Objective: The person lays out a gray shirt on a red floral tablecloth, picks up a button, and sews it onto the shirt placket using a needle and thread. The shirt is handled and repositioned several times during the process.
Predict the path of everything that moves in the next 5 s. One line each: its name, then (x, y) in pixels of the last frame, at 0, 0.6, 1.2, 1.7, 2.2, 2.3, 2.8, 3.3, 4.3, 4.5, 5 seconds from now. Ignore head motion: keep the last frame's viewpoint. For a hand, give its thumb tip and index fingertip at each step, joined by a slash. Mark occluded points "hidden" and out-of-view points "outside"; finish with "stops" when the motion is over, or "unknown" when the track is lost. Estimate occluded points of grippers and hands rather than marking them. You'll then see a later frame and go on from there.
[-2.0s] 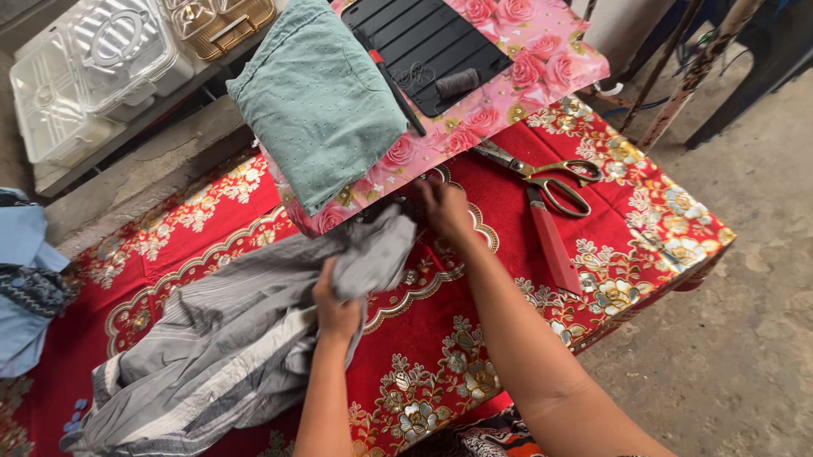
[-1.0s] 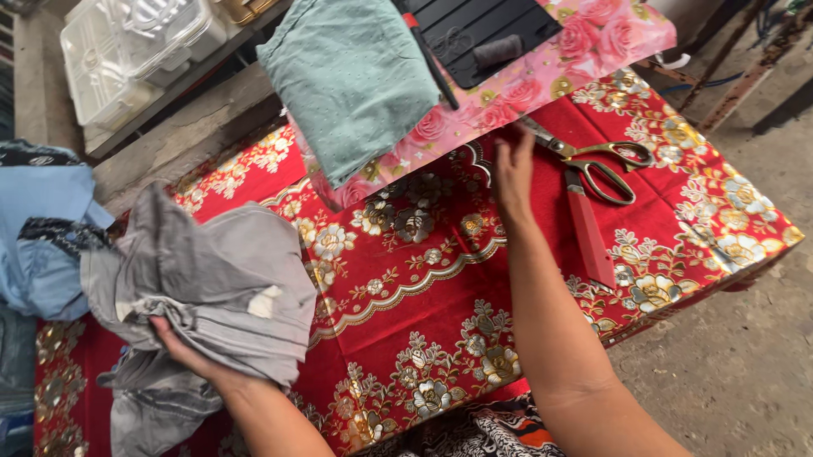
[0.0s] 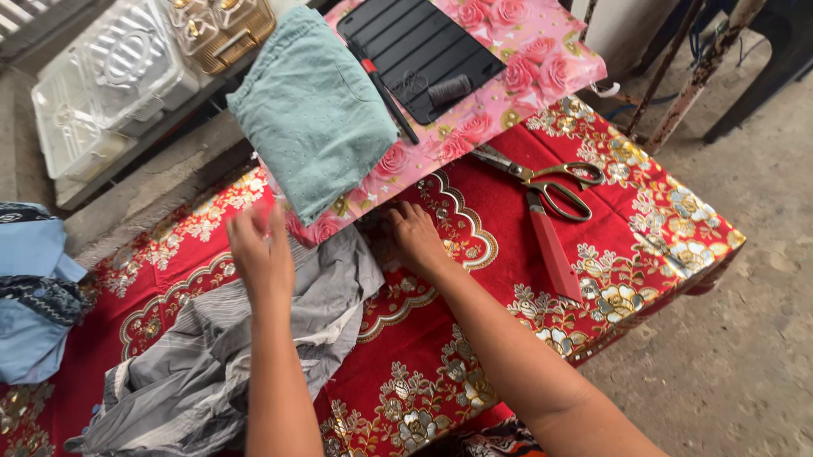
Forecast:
folded mint green garment: (311, 112) (309, 90) (266, 29) (232, 59) (220, 305) (262, 341) (258, 334) (124, 359) (132, 319) (61, 316) (286, 325)
left hand: (281, 212)/(267, 215) (258, 67)/(264, 65) outside (159, 70)/(189, 53) (176, 336)/(167, 310) (198, 354)/(172, 333) (290, 328)/(265, 317) outside/(8, 355) outside/(19, 330) outside (183, 420)/(197, 400)
right hand: (387, 228)/(385, 212) (387, 227)/(389, 213) (388, 226)/(389, 211) (388, 226)/(388, 213) (400, 236)/(390, 219) (402, 233)/(394, 218) (400, 232)/(392, 219) (394, 235)/(380, 226) (110, 226)/(119, 192) (171, 206)/(160, 194) (329, 280)/(327, 270)

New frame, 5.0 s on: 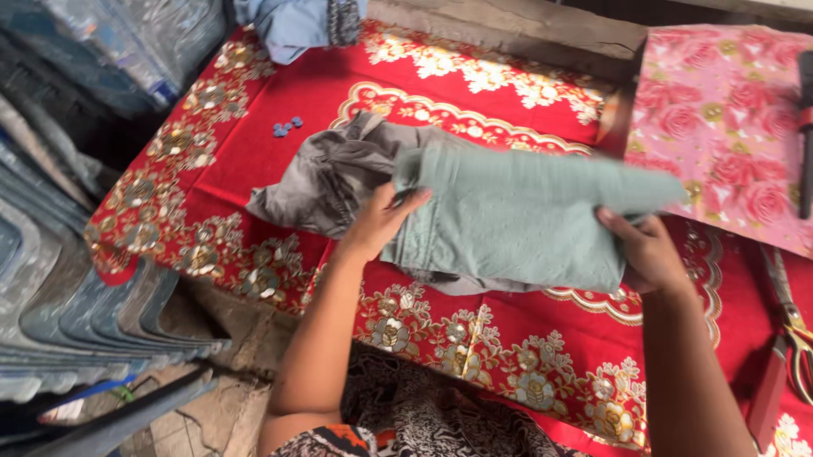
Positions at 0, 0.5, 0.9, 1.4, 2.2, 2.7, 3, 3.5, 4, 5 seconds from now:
gray striped shirt: (343, 178) (343, 178) (343, 178) (343, 178) (343, 178) (343, 178) (343, 178) (481, 178) (546, 52) (555, 92)
folded mint green garment: (521, 216) (508, 206) (533, 230) outside (742, 94) (784, 113) stops
left hand: (429, 203)/(432, 198) (437, 207)/(433, 201) (506, 320)/(508, 307) (478, 281)/(480, 273) (488, 278)/(487, 276) (504, 265)/(505, 253) (543, 288)/(556, 222) (492, 160)/(477, 129) outside unknown
right hand: (603, 224)/(593, 213) (556, 258)/(539, 279) (573, 243)/(566, 220) outside (773, 66)/outside (692, 241)/(682, 234) (683, 257)/(689, 249) (707, 259)/(714, 255) (722, 261)/(728, 257) (635, 272)/(637, 260)

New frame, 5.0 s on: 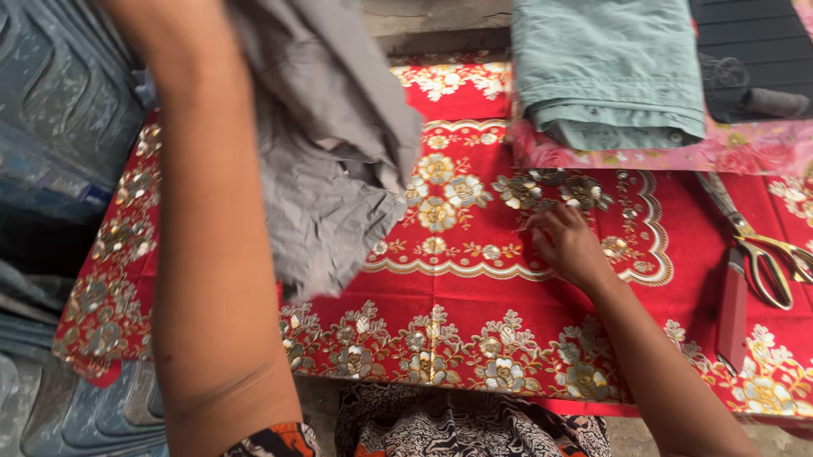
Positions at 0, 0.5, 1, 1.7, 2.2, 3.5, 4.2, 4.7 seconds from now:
gray striped shirt: (362, 115) (382, 138) (410, 93) (412, 181) stops
small bunch of pale gray buttons: hidden hidden (224, 241) (224, 241) (224, 241) (228, 227) (216, 228) (214, 222)
right hand: (537, 232)/(534, 221) (453, 48)/(446, 38) outside (405, 153)/(399, 136) (285, 213)/(285, 207) (231, 228)/(231, 220) (199, 232)/(196, 224) (252, 180)/(244, 176)

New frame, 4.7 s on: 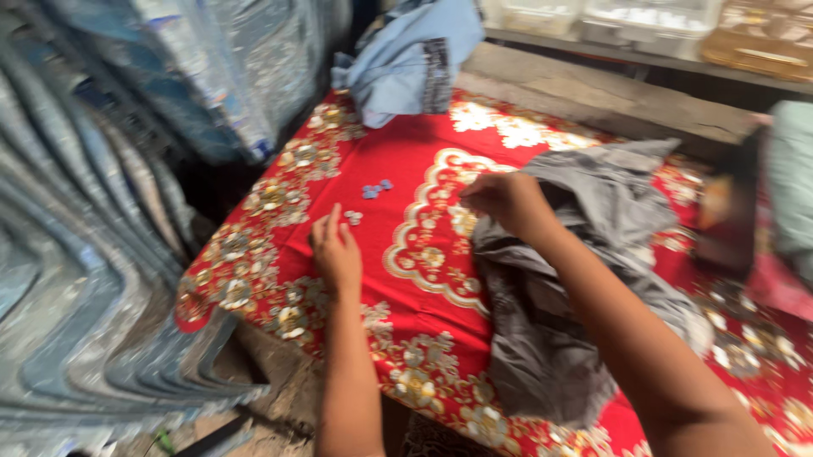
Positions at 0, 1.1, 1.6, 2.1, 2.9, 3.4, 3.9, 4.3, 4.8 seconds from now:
sewing needle with thread: hidden hidden hidden hidden hidden (734, 366) (806, 376) outside (780, 352)
left hand: (341, 227)/(337, 207) (782, 431)/(780, 420) (729, 371)/(720, 365) (704, 346)/(703, 338) (741, 389)/(717, 369) (720, 411)/(695, 373) stops
right hand: (471, 206)/(464, 199) (754, 435)/(761, 422) (789, 391)/(789, 376) (748, 369)/(753, 360) (784, 358)/(785, 352) (729, 374)/(738, 373) (802, 391)/(797, 386) outside (797, 367)/(789, 355)

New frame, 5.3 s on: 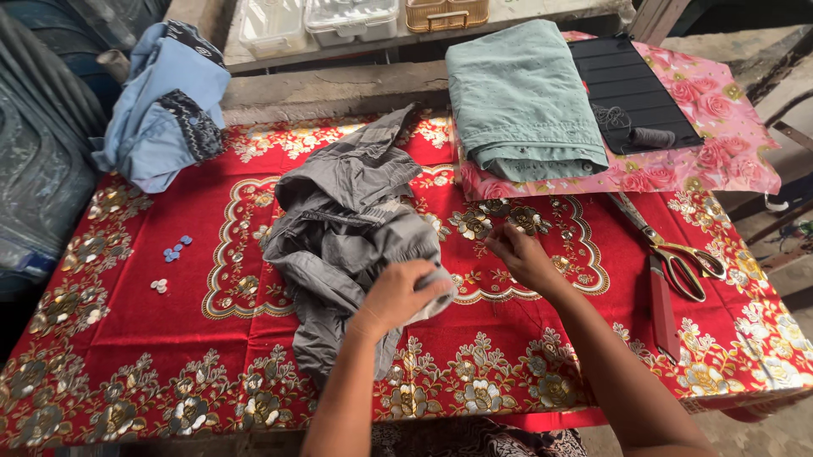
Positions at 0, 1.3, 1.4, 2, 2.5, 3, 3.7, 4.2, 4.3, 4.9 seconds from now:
gray striped shirt: (353, 241) (360, 277) (360, 287) (358, 287) (358, 285) (351, 280) (299, 263) (335, 301) (343, 297) (345, 296)
sewing needle with thread: (490, 237) (520, 236) (553, 205) (621, 153) (632, 124) hidden hidden hidden hidden hidden
left hand: (450, 285)/(435, 276) (217, 226)/(207, 219) (242, 257)/(230, 245) (315, 298)/(304, 293) (325, 288)/(318, 276) (324, 190)/(321, 176) (91, 195)/(98, 196) (365, 252)/(353, 243) (368, 256)/(359, 247) (374, 241)/(366, 238)
right hand: (488, 241)/(492, 238) (526, 234)/(523, 232) (562, 206)/(559, 206) (624, 145)/(625, 148) (638, 133)/(628, 127) (411, 323)/(400, 313) (462, 328)/(450, 308) (460, 309)/(455, 307) (453, 289)/(450, 289) (401, 239)/(388, 227)

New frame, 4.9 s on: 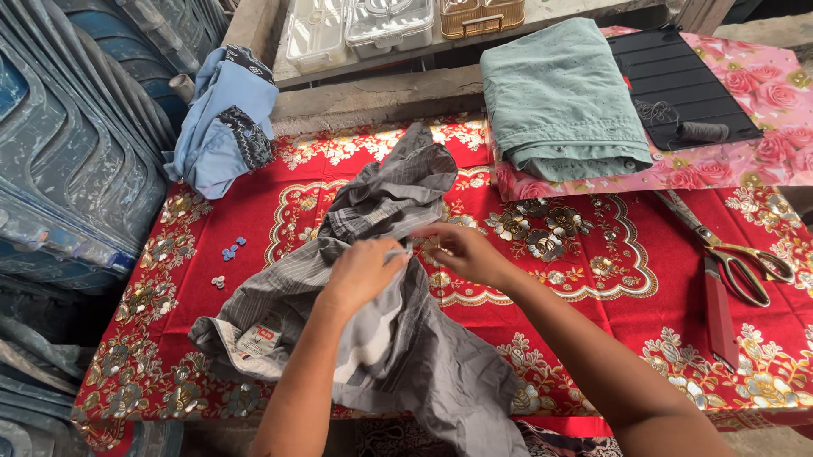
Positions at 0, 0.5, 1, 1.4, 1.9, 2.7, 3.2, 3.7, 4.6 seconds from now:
gray striped shirt: (375, 305) (360, 305) (352, 294) (410, 305) (425, 315) (421, 313) (427, 303) (415, 304) (420, 298)
sewing needle with thread: hidden hidden hidden hidden hidden hidden hidden (644, 159) (464, 265)
left hand: (403, 253)/(396, 249) (273, 206)/(276, 196) (237, 213)/(246, 205) (284, 277)/(273, 266) (338, 281)/(333, 267) (451, 298)/(451, 287) (452, 285)/(444, 273) (440, 268)/(438, 275) (442, 256)/(436, 261)
right hand: (429, 251)/(417, 238) (444, 261)/(461, 251) (590, 236)/(586, 236) (789, 224)/(779, 247) (665, 244)/(672, 241) (507, 302)/(496, 298) (599, 230)/(597, 218) (648, 161)/(656, 154) (469, 266)/(468, 265)

